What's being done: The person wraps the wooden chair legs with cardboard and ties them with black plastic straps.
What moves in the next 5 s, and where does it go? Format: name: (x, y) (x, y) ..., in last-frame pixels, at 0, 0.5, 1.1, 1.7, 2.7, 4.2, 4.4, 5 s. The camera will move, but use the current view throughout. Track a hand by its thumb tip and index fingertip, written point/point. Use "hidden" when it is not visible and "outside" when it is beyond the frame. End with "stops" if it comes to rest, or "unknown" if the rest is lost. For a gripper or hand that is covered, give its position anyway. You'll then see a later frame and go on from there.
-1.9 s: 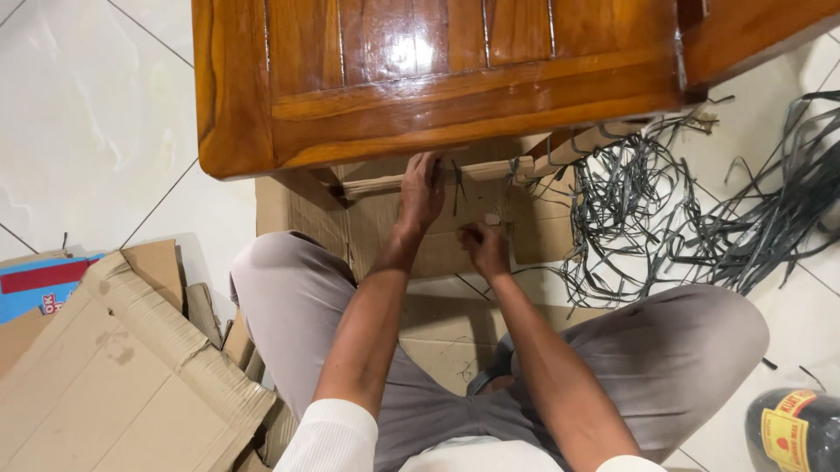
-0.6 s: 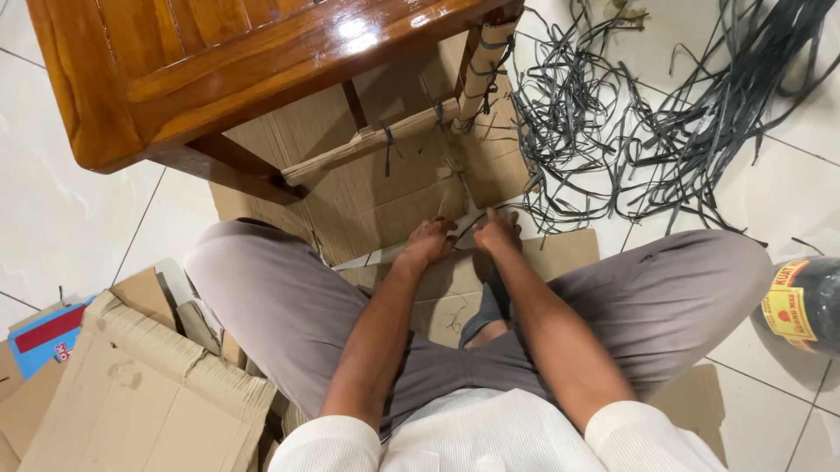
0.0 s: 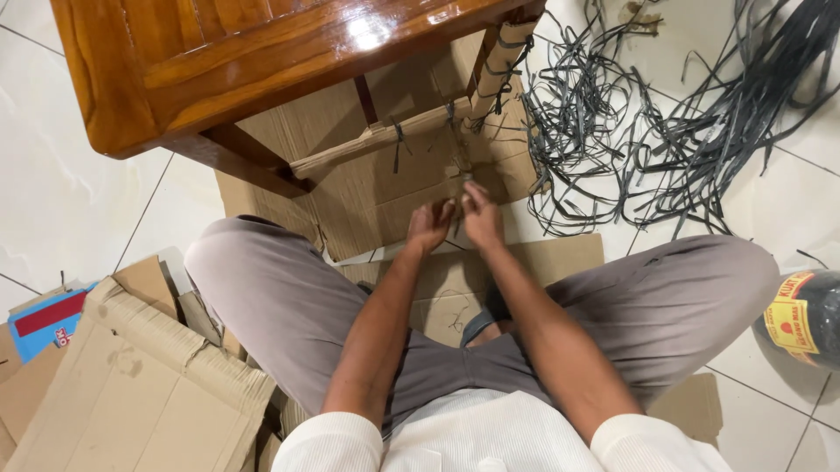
short black plastic strap: (457, 216) (439, 198) (444, 199) (416, 192) (409, 198) (397, 217) (391, 207) (376, 164)
left hand: (451, 203)/(452, 199) (438, 191)/(440, 191) (429, 181)/(433, 184) (397, 188)/(398, 197) (390, 179)/(393, 179) (381, 154)/(368, 145) (370, 154)/(357, 147) (369, 162)/(366, 155)
right hand: (467, 195)/(468, 184) (444, 209)/(448, 205) (454, 204)/(450, 207) (464, 187)/(450, 180) (418, 202)/(419, 208) (393, 186)/(385, 188) (392, 200)/(384, 204) (381, 145)/(386, 137)

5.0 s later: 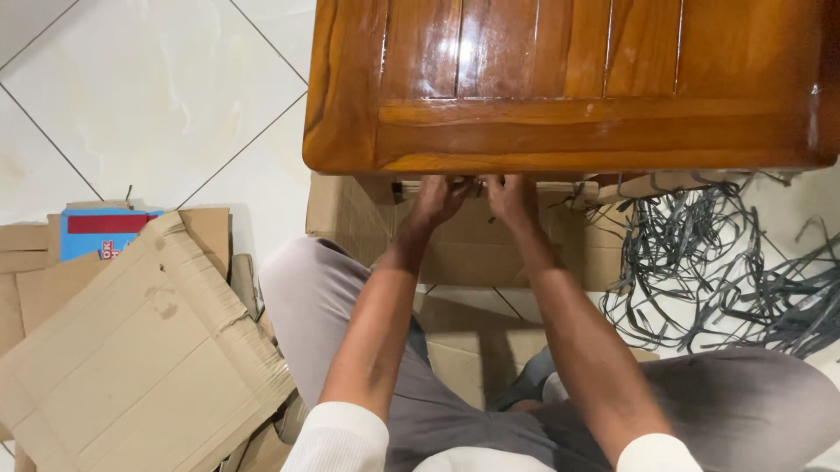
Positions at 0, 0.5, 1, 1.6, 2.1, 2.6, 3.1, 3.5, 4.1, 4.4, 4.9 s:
short black plastic strap: (478, 184) (482, 187) (480, 217) (477, 207) (478, 203) (478, 200) (478, 189) stops
right hand: (489, 168)/(495, 162) (493, 152)/(493, 155) (490, 212)/(480, 217) (481, 208)/(476, 202) (481, 217)/(484, 221) (488, 208)/(496, 209) (480, 202)/(483, 198) (492, 185)/(497, 186) (488, 183)/(490, 187) (480, 191)/(482, 188) (485, 193)/(480, 194)

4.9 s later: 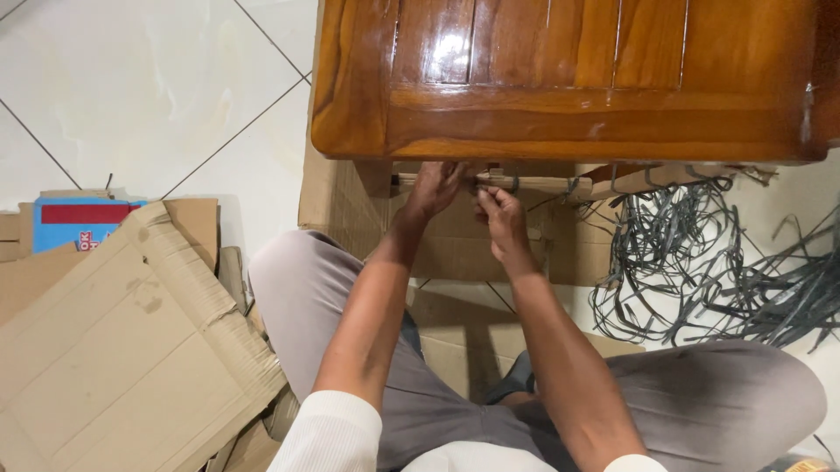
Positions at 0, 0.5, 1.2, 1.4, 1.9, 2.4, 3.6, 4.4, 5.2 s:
left hand: (463, 165)/(465, 154) (478, 175)/(478, 163) (475, 165)/(470, 163) (470, 163)/(463, 155) (470, 166)/(464, 156) (478, 168)/(469, 161) (477, 183)/(474, 173) stops
right hand: (482, 191)/(477, 192) (493, 185)/(488, 189) (484, 191)/(484, 190) (483, 197)/(482, 197) (480, 204)/(479, 206) (493, 189)/(489, 190) (484, 183)/(486, 185) stops

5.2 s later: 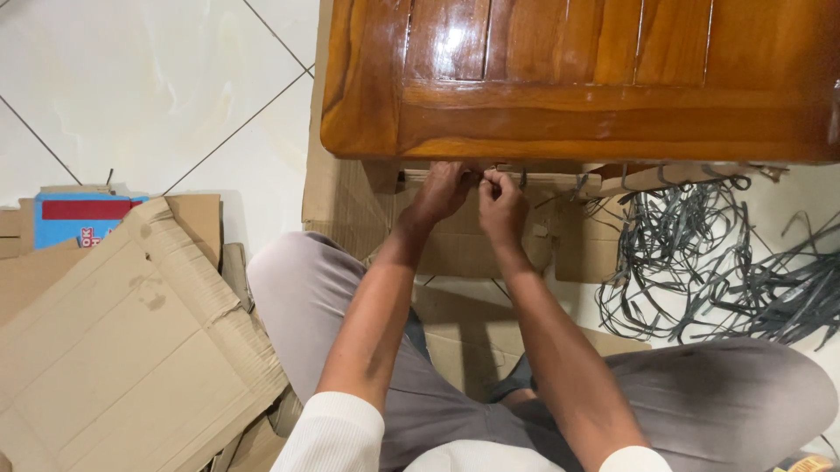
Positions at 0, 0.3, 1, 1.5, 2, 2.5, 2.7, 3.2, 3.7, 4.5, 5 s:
short black plastic strap: (480, 177) (477, 180) (479, 181) (477, 181) (479, 181) (477, 182) (478, 180) (464, 172) (473, 181) stops
short black plastic strap: hidden hidden hidden hidden hidden hidden hidden hidden hidden (587, 271) (540, 255)
left hand: (476, 178)/(479, 174) (471, 176)/(474, 163) (479, 176)/(476, 171) (479, 174)/(472, 165) (479, 170)/(473, 170) (476, 169)/(469, 163) (477, 167)/(470, 166) (474, 174)/(467, 164) (518, 214)/(519, 197) (532, 281)/(537, 275) (542, 255)/(542, 246)
right hand: (484, 181)/(487, 176) (484, 184)/(480, 184) (482, 185)/(477, 180) (481, 187)/(478, 179) (483, 190)/(487, 189) (482, 197)/(488, 193) (481, 201)/(484, 197) (485, 257)/(483, 249) (512, 267)/(509, 261) (568, 292)/(570, 282) (542, 279)/(549, 248)

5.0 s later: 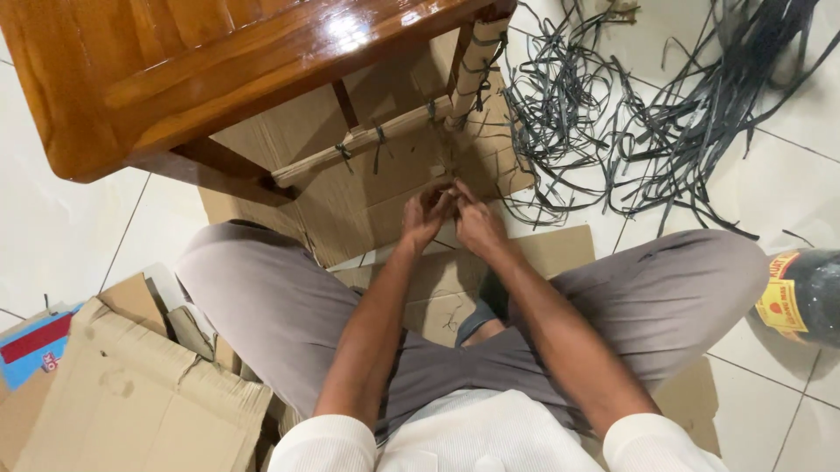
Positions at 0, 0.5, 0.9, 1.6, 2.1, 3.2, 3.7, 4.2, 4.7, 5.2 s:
short black plastic strap: (449, 194) (420, 194) (402, 202) (379, 225) (350, 212) (315, 168) (319, 147) (319, 156) (340, 167) (338, 168)
left hand: (450, 193)/(449, 186) (412, 181)/(414, 186) (367, 166)/(370, 172) (304, 173)/(307, 152) (323, 178)/(316, 162) (302, 165)/(298, 162) (311, 162)/(307, 142) (305, 157)/(301, 156) (326, 165)/(312, 149) (320, 157)/(312, 148)
right hand: (458, 215)/(454, 185) (429, 211)/(430, 201) (416, 212)/(421, 212) (362, 204)/(360, 206) (343, 184)/(338, 186) (321, 165)/(326, 171) (318, 132)/(318, 142) (339, 141)/(333, 159) (353, 165)/(341, 170) (350, 182)/(347, 185)

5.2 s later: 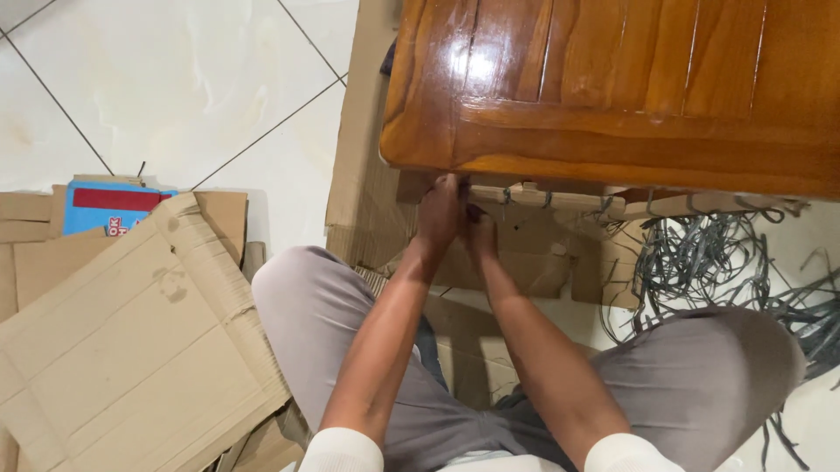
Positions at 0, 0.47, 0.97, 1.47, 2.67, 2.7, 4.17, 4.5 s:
short black plastic strap: (466, 201) (462, 204) (461, 205) (461, 205) (468, 188) (467, 188) (467, 184) (464, 182)
right hand: (463, 214)/(458, 214) (464, 218)/(460, 212) (468, 220)/(466, 215) (467, 220)/(462, 212) (473, 188)/(477, 183) (473, 188)/(478, 183) (481, 182)/(475, 184) (476, 186)/(470, 185)

